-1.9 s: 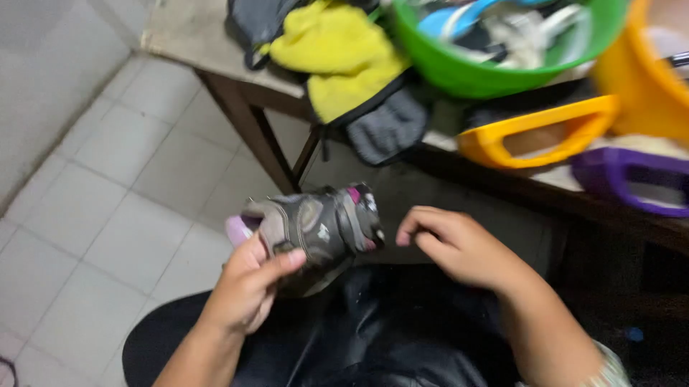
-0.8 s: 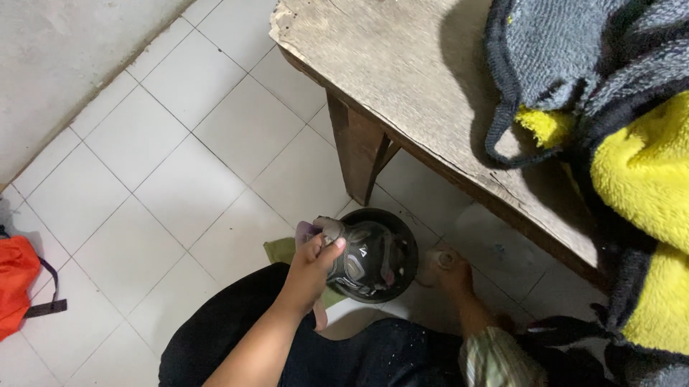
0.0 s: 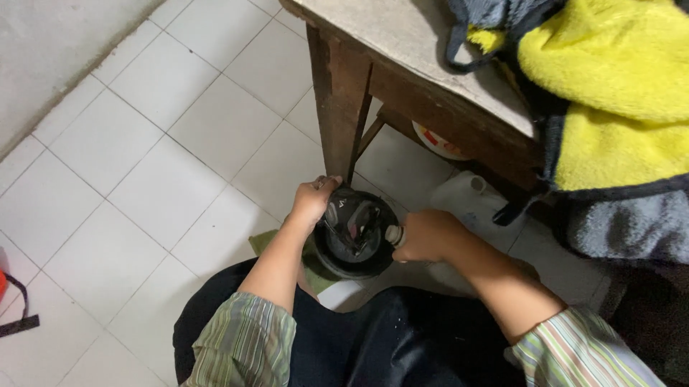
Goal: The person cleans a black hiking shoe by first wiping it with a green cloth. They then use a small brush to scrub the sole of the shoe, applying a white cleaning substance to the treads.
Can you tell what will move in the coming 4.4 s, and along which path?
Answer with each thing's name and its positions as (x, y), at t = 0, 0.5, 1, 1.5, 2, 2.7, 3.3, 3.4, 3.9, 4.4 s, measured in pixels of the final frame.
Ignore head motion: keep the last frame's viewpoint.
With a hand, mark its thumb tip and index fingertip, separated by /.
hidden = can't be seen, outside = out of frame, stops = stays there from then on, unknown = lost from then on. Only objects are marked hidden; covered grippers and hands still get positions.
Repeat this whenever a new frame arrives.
black hiking shoe: (351, 220) (355, 216) (349, 210) (336, 210) (352, 216) (358, 218) (348, 209) (349, 209) (380, 223) (385, 228)
left hand: (341, 177)/(343, 191) (347, 175)/(345, 189) (335, 171)/(336, 184) (318, 161)/(322, 174) (343, 172)/(342, 189) (354, 176)/(354, 192) (327, 156)/(328, 171) (329, 158)/(331, 173) (376, 183)/(357, 193) (383, 230)/(374, 197)
right hand: (394, 255)/(412, 254) (394, 250)/(409, 247) (389, 252)/(402, 250) (393, 251)/(404, 252) (395, 261)/(404, 253) (397, 250)/(413, 254) (388, 249)/(397, 241) (399, 249)/(402, 233) (408, 243)/(423, 227) (430, 245)/(422, 228)

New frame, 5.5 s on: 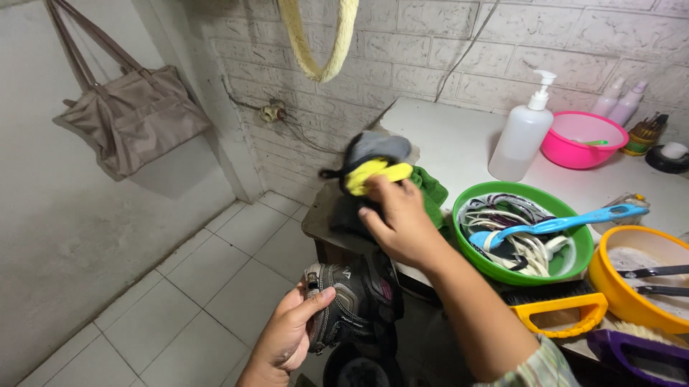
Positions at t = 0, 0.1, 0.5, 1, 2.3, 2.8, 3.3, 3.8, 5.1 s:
black hiking shoe: (353, 303) (352, 297) (352, 295) (346, 301) (329, 379) outside outside outside outside
yellow and grey cloth: (368, 174) (355, 194) (355, 204) stops
green cloth: (428, 191) (428, 191) (407, 185) (450, 175) outside (416, 360) (419, 338) (383, 342) (417, 366)
left hand: (330, 290)/(337, 275) (329, 287)/(335, 271) (326, 284)/(333, 270) (322, 293)/(329, 277) (278, 379)/(298, 364) outside/(293, 373) outside (346, 378)/(345, 370) outside/(349, 370)
right hand: (363, 212)/(364, 191) (360, 219)/(350, 191) (416, 216)/(419, 175) (511, 159)/(526, 151) outside/(365, 380) (431, 353)/(415, 341) (412, 325)/(411, 334) (379, 338)/(379, 349) (426, 383)/(420, 356)

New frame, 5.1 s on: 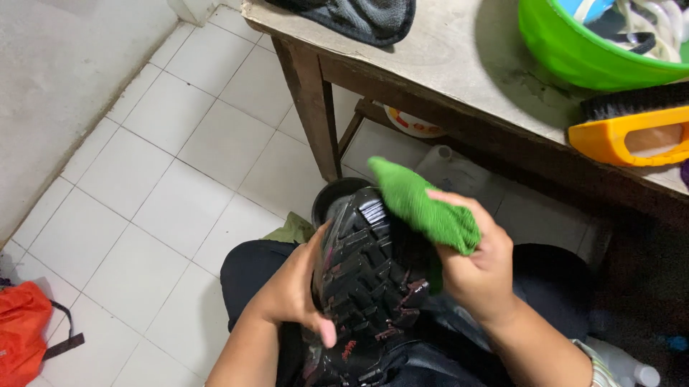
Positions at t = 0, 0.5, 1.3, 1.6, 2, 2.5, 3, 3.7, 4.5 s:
black hiking shoe: (366, 292) (298, 186) outside (680, 280) outside outside outside (430, 344) (429, 345)
green cloth: (425, 210) outside outside outside outside outside outside hidden hidden
small black brush: hidden outside outside outside outside outside outside (536, 321) (526, 326)
left hand: (324, 341)/(336, 215) (322, 252)/(338, 162) outside outside outside outside outside (457, 331)/(473, 289) (460, 328)/(472, 286)
right hand: (435, 227)/(430, 197) outside outside outside outside outside outside (539, 339)/(529, 312) (549, 354)/(518, 325)

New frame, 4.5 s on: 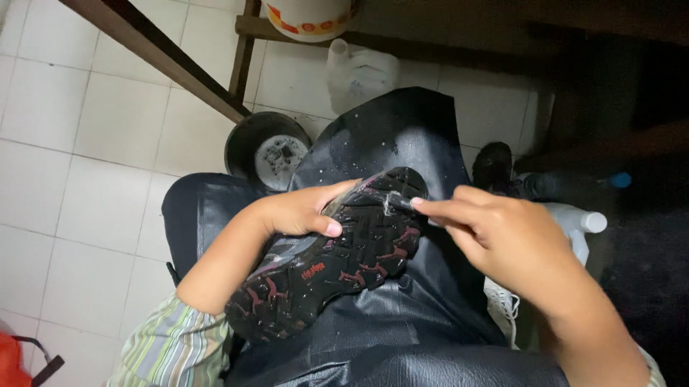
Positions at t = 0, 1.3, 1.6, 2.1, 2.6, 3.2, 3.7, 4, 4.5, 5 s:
small black brush: (418, 206) (386, 192) (401, 191) (380, 187) (402, 198) (392, 183) (375, 185) (404, 190) (376, 187) (386, 191)
left hand: (344, 232)/(373, 184) (345, 230)/(369, 186) (343, 230)/(373, 184) (343, 226)/(367, 186) (342, 228)/(368, 186) (345, 227)/(370, 182) (344, 225)/(366, 191) (343, 226)/(369, 184) (344, 224)/(358, 181) (346, 229)/(372, 185)
right hand: (453, 228)/(418, 209) (408, 211)/(386, 193) (430, 214)/(401, 194) (402, 211)/(378, 187) (426, 217)/(400, 199) (421, 204)/(395, 182) (398, 205)/(376, 187) (429, 209)/(403, 190) (407, 207)/(376, 183) (407, 209)/(388, 197)

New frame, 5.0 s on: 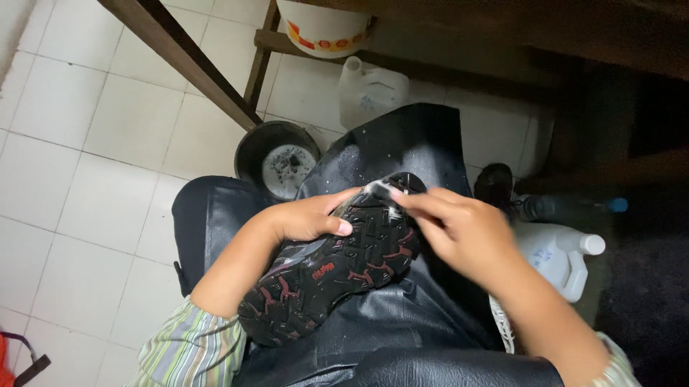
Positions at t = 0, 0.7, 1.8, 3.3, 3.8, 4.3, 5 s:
small black brush: (397, 197) (398, 187) (416, 194) (426, 195) (437, 205) (411, 186) (400, 176)
right hand: (415, 216)/(398, 204) (426, 209)/(400, 189) (428, 208)/(418, 195) (440, 213)/(426, 206) (459, 218)/(442, 211) (422, 201)/(410, 194) (410, 187)/(398, 185)

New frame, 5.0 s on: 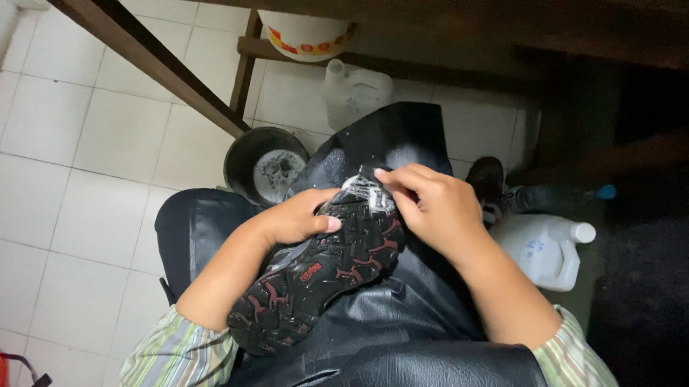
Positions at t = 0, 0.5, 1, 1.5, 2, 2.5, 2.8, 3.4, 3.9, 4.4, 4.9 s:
small black brush: (382, 176) (394, 183) (409, 197) (410, 188) (393, 174) (380, 181) (394, 179) (400, 194) (417, 203) (414, 203) (408, 193)
left hand: (339, 224)/(358, 200) (337, 225)/(357, 206) (333, 224)/(348, 214) (337, 222)/(355, 205) (336, 221)/(353, 211) (335, 220)/(352, 209) (335, 221)/(351, 212) (336, 221)/(354, 206) (333, 221)/(349, 211) (334, 222)/(350, 209) (337, 221)/(354, 203)
right hand: (393, 187)/(381, 185) (405, 193)/(392, 191) (427, 207)/(413, 206) (433, 198)/(423, 201) (408, 188)/(392, 181) (391, 193)/(379, 186) (408, 193)/(394, 186) (406, 205)/(395, 199) (427, 215)/(417, 212) (430, 214)/(417, 206) (424, 203)/(408, 199)

